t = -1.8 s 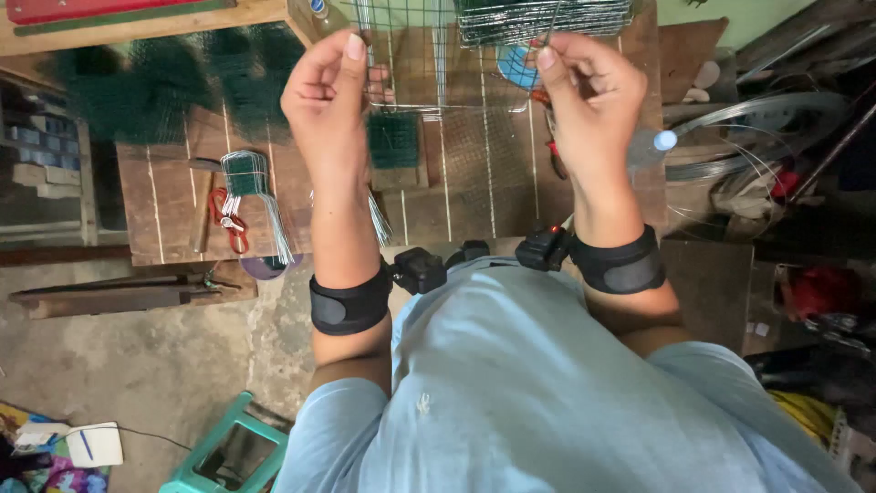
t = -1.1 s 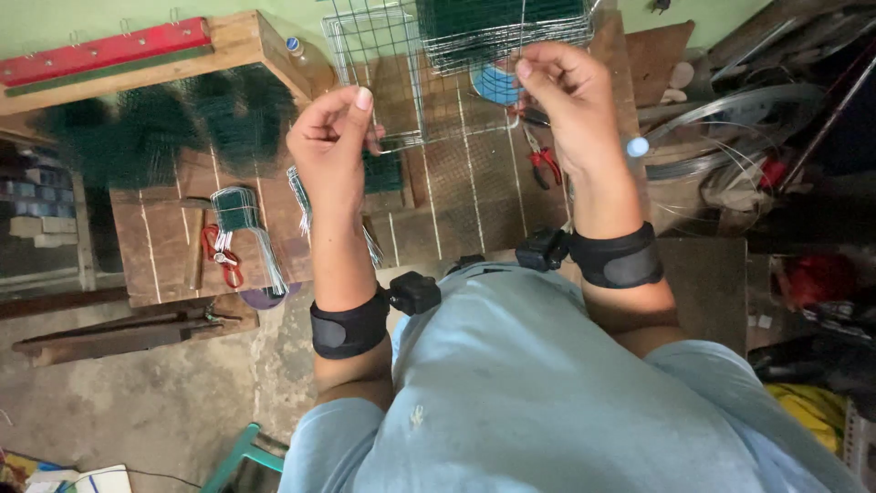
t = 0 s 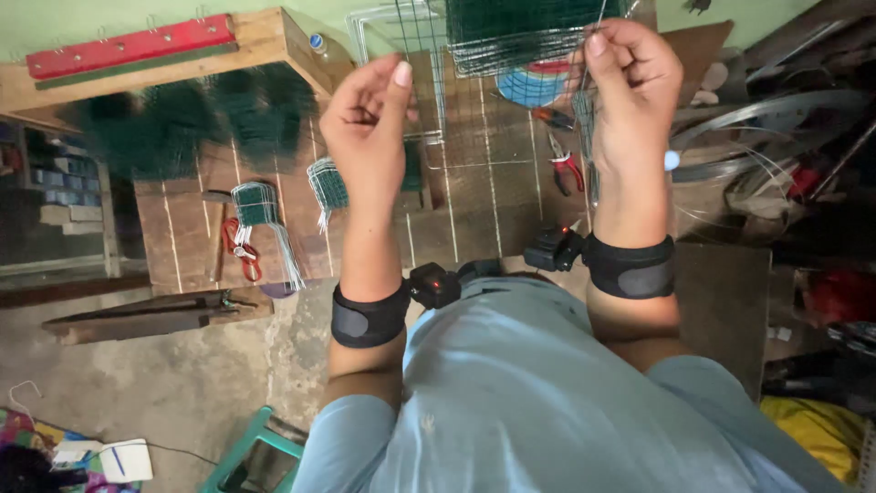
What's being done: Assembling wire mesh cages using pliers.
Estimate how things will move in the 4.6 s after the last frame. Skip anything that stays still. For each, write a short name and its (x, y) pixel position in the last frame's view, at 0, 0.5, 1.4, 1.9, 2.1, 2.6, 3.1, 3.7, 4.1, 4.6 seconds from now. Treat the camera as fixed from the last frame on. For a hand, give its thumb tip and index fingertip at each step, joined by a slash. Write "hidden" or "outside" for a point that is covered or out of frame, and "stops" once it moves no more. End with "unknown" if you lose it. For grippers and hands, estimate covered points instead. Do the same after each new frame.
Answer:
wire mesh panel with frame: (495, 79) (485, 66) (479, 60) (463, 63) (466, 77) (473, 72) (470, 74) (463, 80) stops
left hand: (403, 75)/(397, 60) (389, 71)/(364, 45) (392, 61)/(385, 33) (383, 78)/(384, 71) (386, 82)/(386, 68) (401, 84)/(402, 73) (405, 84)/(403, 70) (391, 85)/(392, 70) (391, 88)/(392, 71) (389, 81)/(385, 66)
right hand: (596, 42)/(593, 36) (583, 40)/(593, 25) (589, 27)/(593, 6) (548, 40)/(552, 21) (552, 35)/(565, 31) (553, 30)/(561, 26) (561, 29)/(570, 19) (551, 25)/(555, 12) (545, 28)/(544, 22) (547, 47)/(545, 34)

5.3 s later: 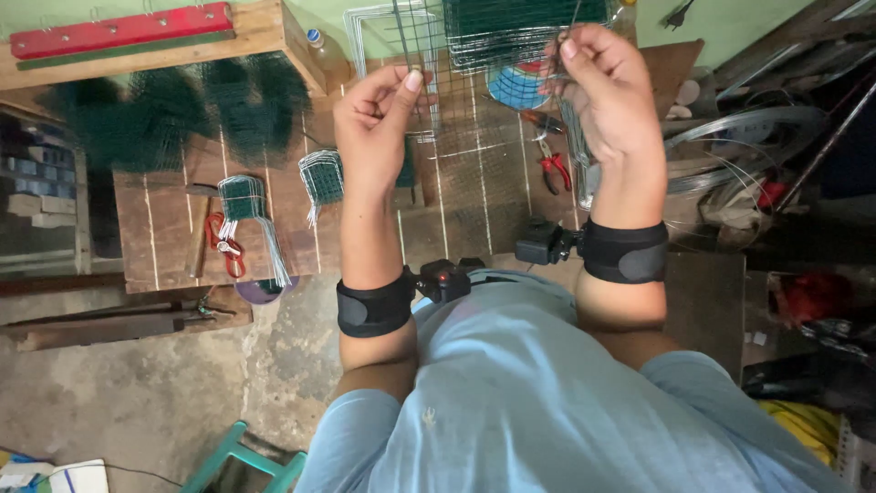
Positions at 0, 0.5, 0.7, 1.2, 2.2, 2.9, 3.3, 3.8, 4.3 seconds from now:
wire mesh panel with frame: (485, 71) (505, 87) (507, 89) (502, 93) (487, 82) (498, 89) (501, 87) (515, 84) (524, 86)
left hand: (414, 81)/(418, 71) (431, 96)/(427, 85) (416, 78)/(413, 54) (419, 77)/(418, 56) (398, 58)/(393, 54) (421, 64)/(419, 47) (426, 67)/(426, 51) (442, 56)/(444, 46) (459, 56)/(459, 41)
right hand: (573, 48)/(563, 43) (602, 24)/(595, 22) (603, 26)/(591, 29) (597, 35)/(590, 32) (581, 50)/(598, 30) (592, 46)/(608, 29) (596, 30)/(603, 32) (607, 22)/(612, 30) (623, 18)/(623, 23)

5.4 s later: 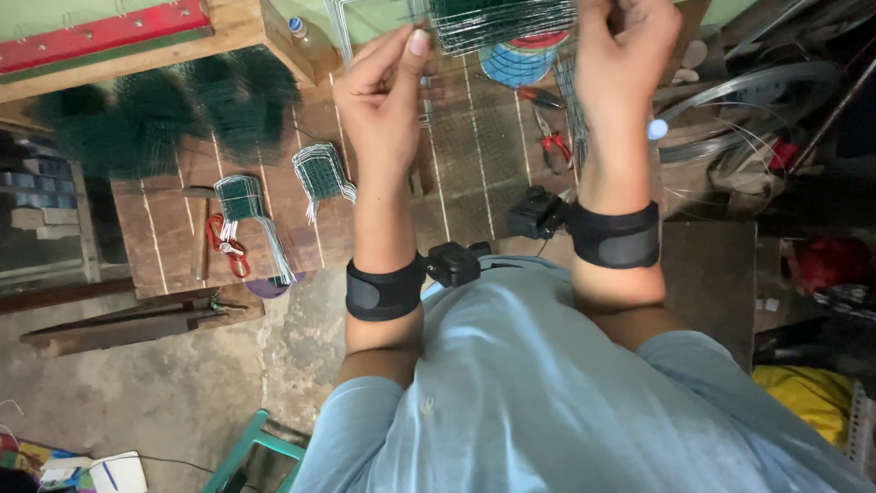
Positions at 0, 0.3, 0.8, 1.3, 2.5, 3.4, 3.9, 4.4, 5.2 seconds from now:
wire mesh panel with frame: (495, 66) (480, 68) (482, 73) (454, 73) (464, 77) (383, 55) (392, 53) (392, 61) (385, 54)
red-handled long-nose pliers: (553, 144) (553, 144) (553, 144) (553, 144) (553, 144) (553, 144) (553, 144) (539, 127) (556, 99)
left hand: (421, 44)/(415, 22) (397, 42)/(399, 24) (406, 52)/(406, 36) (381, 59)/(338, 18) (404, 76)/(390, 48) (336, 77)/(320, 60) (344, 73)/(330, 58) (346, 80)/(332, 63) (327, 62)/(324, 41)
right hand: outside/(591, 7) outside/(583, 5) (575, 3)/(570, 3) (547, 18)/(546, 17) (546, 9)/(539, 7) (536, 122)/(545, 102) (525, 119)/(535, 108) (529, 143)/(556, 112) (555, 104)/(551, 103)

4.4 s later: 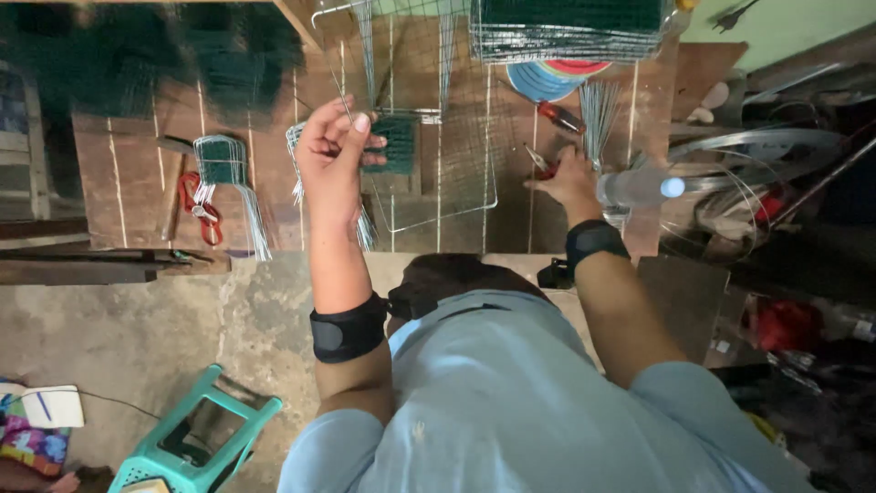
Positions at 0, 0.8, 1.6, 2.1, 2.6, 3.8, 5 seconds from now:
wire mesh panel with frame: (413, 110) (409, 111) (421, 106) (439, 107) (455, 106) (423, 115) (427, 117)
red-handled long-nose pliers: (543, 166) (568, 144) (553, 140) (557, 126) (558, 118) (585, 95) (618, 70)
left hand: (362, 123)/(350, 99) (347, 111)/(346, 86) (347, 120)/(345, 101) (363, 130)/(361, 111) (381, 140)/(383, 133) (346, 115)/(337, 88) (345, 116)/(342, 91)
right hand: (531, 183)/(563, 158) (565, 159)/(561, 156) (598, 180)/(539, 164) (595, 156)/(545, 155) (593, 154)/(550, 157) (586, 171)/(621, 161) (612, 141)/(638, 126)

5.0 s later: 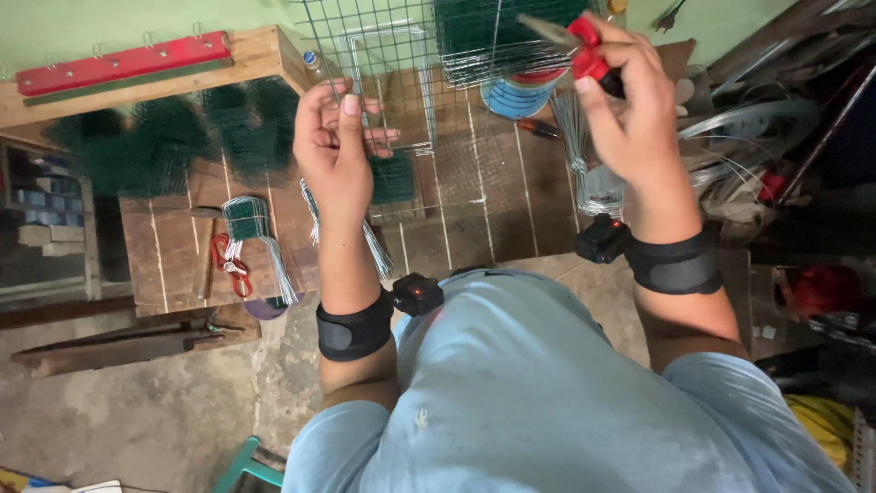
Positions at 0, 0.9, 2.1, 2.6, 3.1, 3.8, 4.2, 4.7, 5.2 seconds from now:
wire mesh panel with frame: (418, 93) (421, 95) (415, 86) (418, 83) (425, 82) (419, 94) (424, 115) (416, 101) (454, 105)
red-handled long-nose pliers: (580, 49) (557, 107) (574, 89) (545, 68) (543, 64) (551, 65) (561, 81) (560, 73) (576, 75)
left hand: (350, 100)/(345, 84) (352, 107)/(343, 93) (362, 106)/(352, 89) (385, 111)/(380, 101) (388, 113)/(385, 101) (363, 97)/(358, 80) (358, 102)/(361, 90) (342, 96)/(344, 80) (392, 101)/(368, 57)
right hand: (576, 81)/(593, 61) (562, 138)/(545, 124) (605, 81)/(574, 100) (558, 84)/(572, 98) (556, 79)/(575, 90) (570, 73)/(587, 79) (593, 78)/(598, 99) (554, 106)/(548, 77) (540, 111)/(551, 87)

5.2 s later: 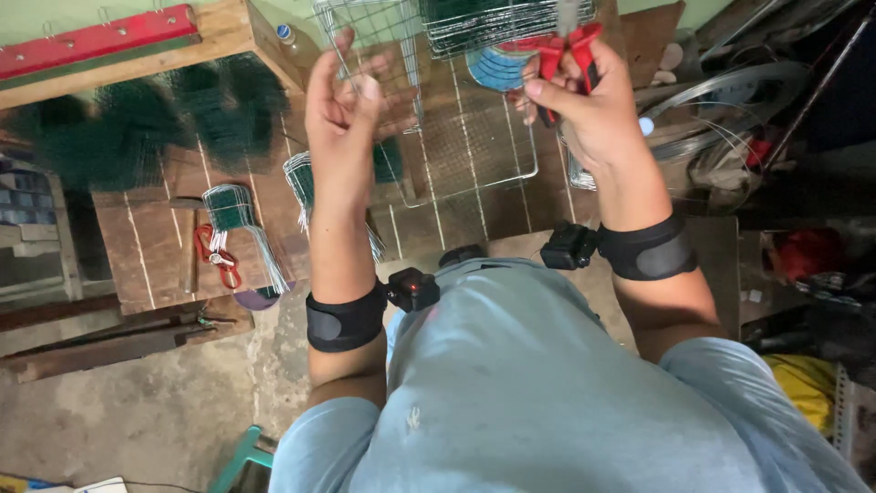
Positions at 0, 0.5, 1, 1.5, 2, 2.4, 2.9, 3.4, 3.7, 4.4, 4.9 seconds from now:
wire mesh panel with frame: (438, 85) (363, 57) (360, 43) (390, 50) (396, 53) (443, 52) (393, 78) (396, 64) (412, 66) (421, 71) (413, 72)
red-handled long-nose pliers: (567, 48) (617, 23) (530, 86) (537, 81) (537, 76) (540, 77) (565, 111) (553, 60) (535, 53) (533, 53) (522, 54)
left hand: (372, 83)/(343, 36) (357, 95)/(346, 77) (359, 90)/(353, 78) (377, 94)/(365, 83) (377, 93)/(365, 78) (375, 113)/(388, 86) (348, 86)/(327, 52) (368, 85)/(352, 64) (390, 102)/(381, 89) (399, 101)/(389, 86) (393, 104)/(383, 90)
right hand: (530, 89)/(541, 63) (646, 18)/(612, 4) (565, 93)/(519, 91) (570, 87)/(531, 92) (574, 84)/(528, 74) (577, 76)/(529, 94) (610, 94)/(576, 133) (581, 94)/(572, 98) (554, 85)/(569, 87) (545, 80)/(559, 74) (535, 81)/(552, 74)

